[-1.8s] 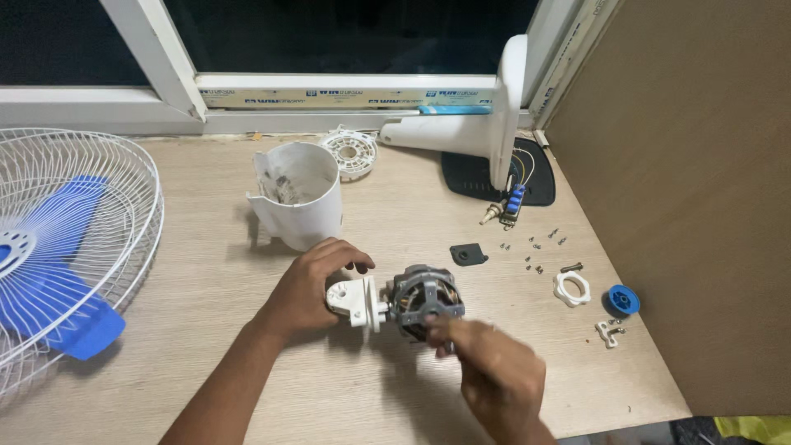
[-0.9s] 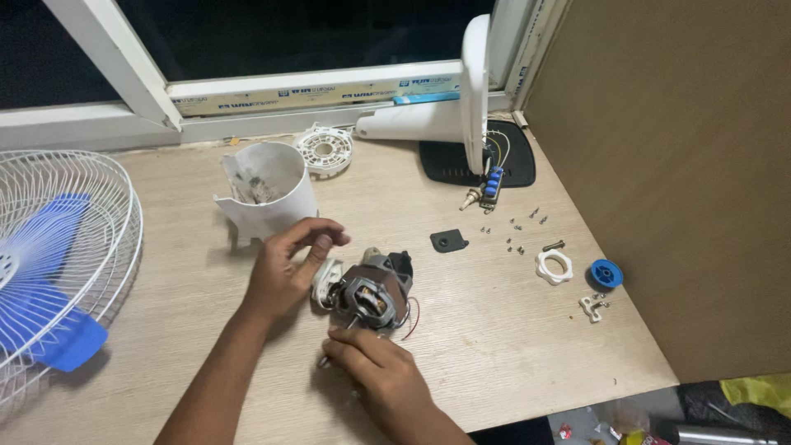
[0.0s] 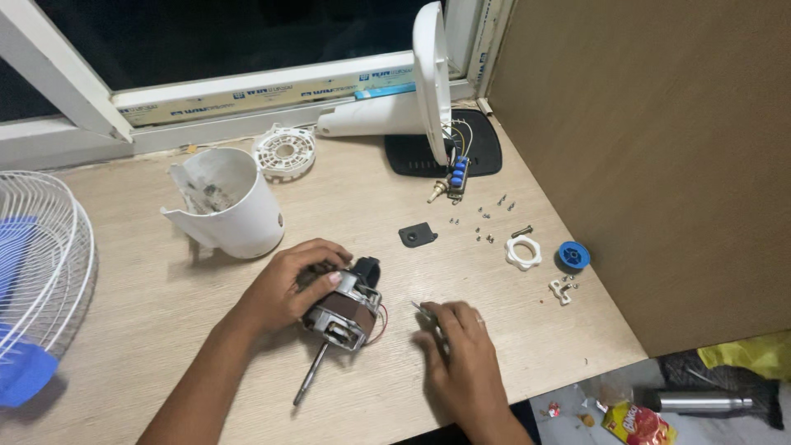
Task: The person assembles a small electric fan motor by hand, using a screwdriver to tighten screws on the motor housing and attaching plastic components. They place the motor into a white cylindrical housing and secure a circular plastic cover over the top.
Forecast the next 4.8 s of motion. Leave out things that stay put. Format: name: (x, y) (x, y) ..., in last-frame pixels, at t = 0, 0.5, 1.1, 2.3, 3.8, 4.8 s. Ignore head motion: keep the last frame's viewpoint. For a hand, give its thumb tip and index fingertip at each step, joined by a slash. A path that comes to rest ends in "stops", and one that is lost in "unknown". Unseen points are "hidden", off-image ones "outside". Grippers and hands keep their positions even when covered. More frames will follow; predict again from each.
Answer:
metal fan motor with shaft: (342, 313) (341, 307) (341, 308) (330, 307) (319, 295) (311, 296)
cream plastic gear shaft: (438, 190) (438, 190) (438, 190) hidden (358, 261) (364, 252)
green-handled screwdriver: (430, 316) (394, 290) (410, 300) stops
left hand: (340, 278)/(344, 273) (332, 273)/(337, 269) (295, 254)/(319, 251) (314, 268)/(317, 267) (297, 247)/(313, 246) (300, 263)/(304, 249)
right hand: (422, 336)/(424, 309) (394, 299)/(397, 286) (406, 302)/(403, 290) (402, 223)/(396, 209) (360, 256)/(351, 256) (379, 267)/(355, 233)

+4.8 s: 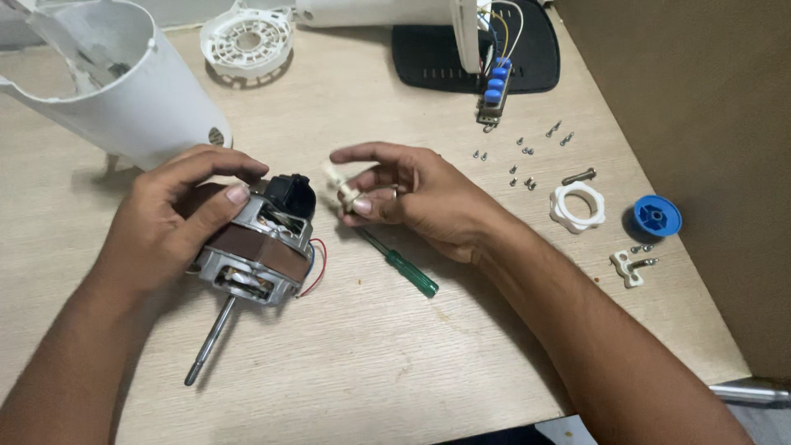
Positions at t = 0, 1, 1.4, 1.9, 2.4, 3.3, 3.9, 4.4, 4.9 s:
cream plastic gear shaft: (345, 190) (308, 196) (325, 166) (281, 196) (329, 191) (305, 194) (304, 191) stops
left hand: (243, 199)/(257, 179) (252, 194)/(265, 188) (272, 192)/(249, 162) (279, 212)/(254, 172) (221, 156)/(259, 162) (234, 161)/(265, 190) (242, 170)/(264, 190) (224, 153)/(251, 170) (236, 162)/(266, 182)
right hand: (363, 213)/(333, 162) (342, 182)/(336, 177) (368, 148)/(359, 151) (325, 195)/(321, 193) (360, 190)/(355, 187) (334, 205)/(325, 202) (335, 198)/(324, 198) (332, 197)/(317, 191) (328, 196)/(312, 176)

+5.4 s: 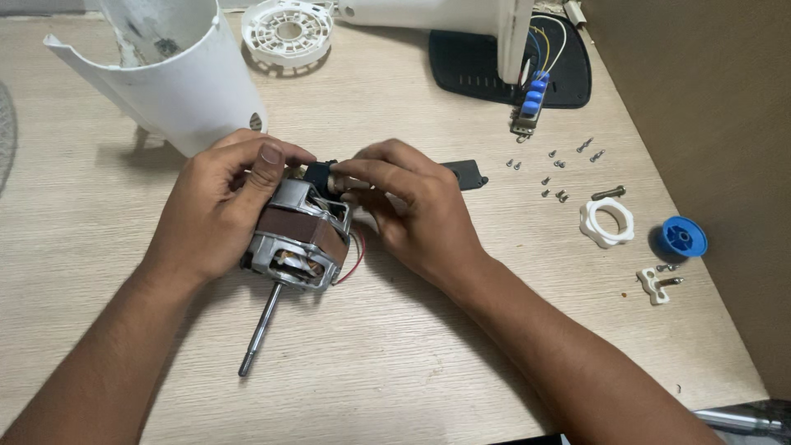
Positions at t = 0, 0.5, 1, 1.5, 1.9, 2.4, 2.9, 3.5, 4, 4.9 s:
metal fan motor with shaft: (299, 231) (301, 231) (297, 232) (295, 231) (286, 240) (280, 240) (286, 240) (288, 233) (304, 233) (300, 227)
cream plastic gear shaft: (336, 183) (339, 182) (342, 179) (360, 180) (385, 176) (367, 176) (355, 178) (360, 184) (355, 191) (361, 213)
left hand: (280, 147)/(307, 169) (281, 148)/(307, 170) (286, 153)/(307, 168) (276, 171)/(291, 177) (269, 173)/(288, 180) (267, 172)/(285, 179) (268, 176)/(284, 181) (276, 162)/(289, 168) (329, 248)/(313, 188) (283, 197)/(285, 170)
right hand: (355, 196)/(334, 174) (354, 204)/(343, 175) (357, 188)/(343, 176) (365, 194)/(361, 182) (384, 190)/(372, 187) (361, 199)/(355, 190) (343, 198)/(345, 192) (363, 197)/(365, 157) (372, 196)/(372, 190) (476, 154)/(462, 137)

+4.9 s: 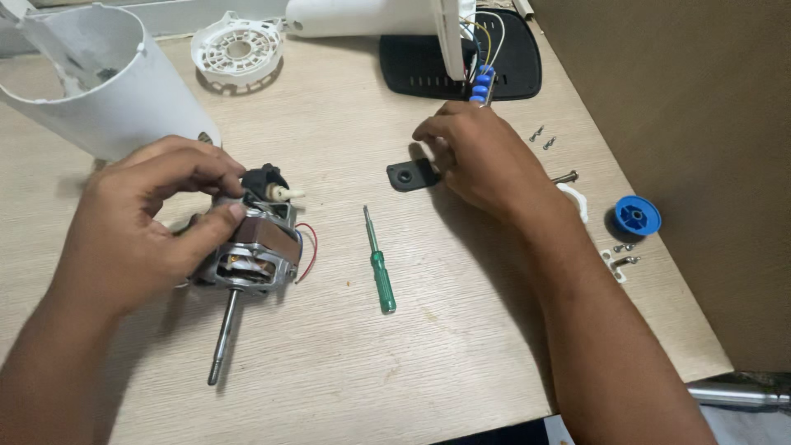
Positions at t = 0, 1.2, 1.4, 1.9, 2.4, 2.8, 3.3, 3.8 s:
metal fan motor with shaft: (257, 241) (246, 252) (246, 253) (260, 256) (250, 256) (255, 244) stops
small black gearbox cover plate: (413, 174) (307, 229) (301, 222) (309, 214) (309, 216) (297, 198) stops
left hand: (237, 213)/(237, 187) (263, 251)/(277, 192) (267, 247)/(283, 195) (294, 228)/(298, 180) (291, 222)/(303, 187) (287, 198)/(295, 168) (284, 202)/(289, 173) (284, 204)/(289, 173)
right hand: (433, 156)/(419, 141) (320, 223)/(304, 215) (315, 223)/(290, 205) (316, 208)/(293, 187) (367, 172)/(353, 155) (494, 138)/(488, 115) (396, 171)/(367, 152) (410, 201)/(398, 199)

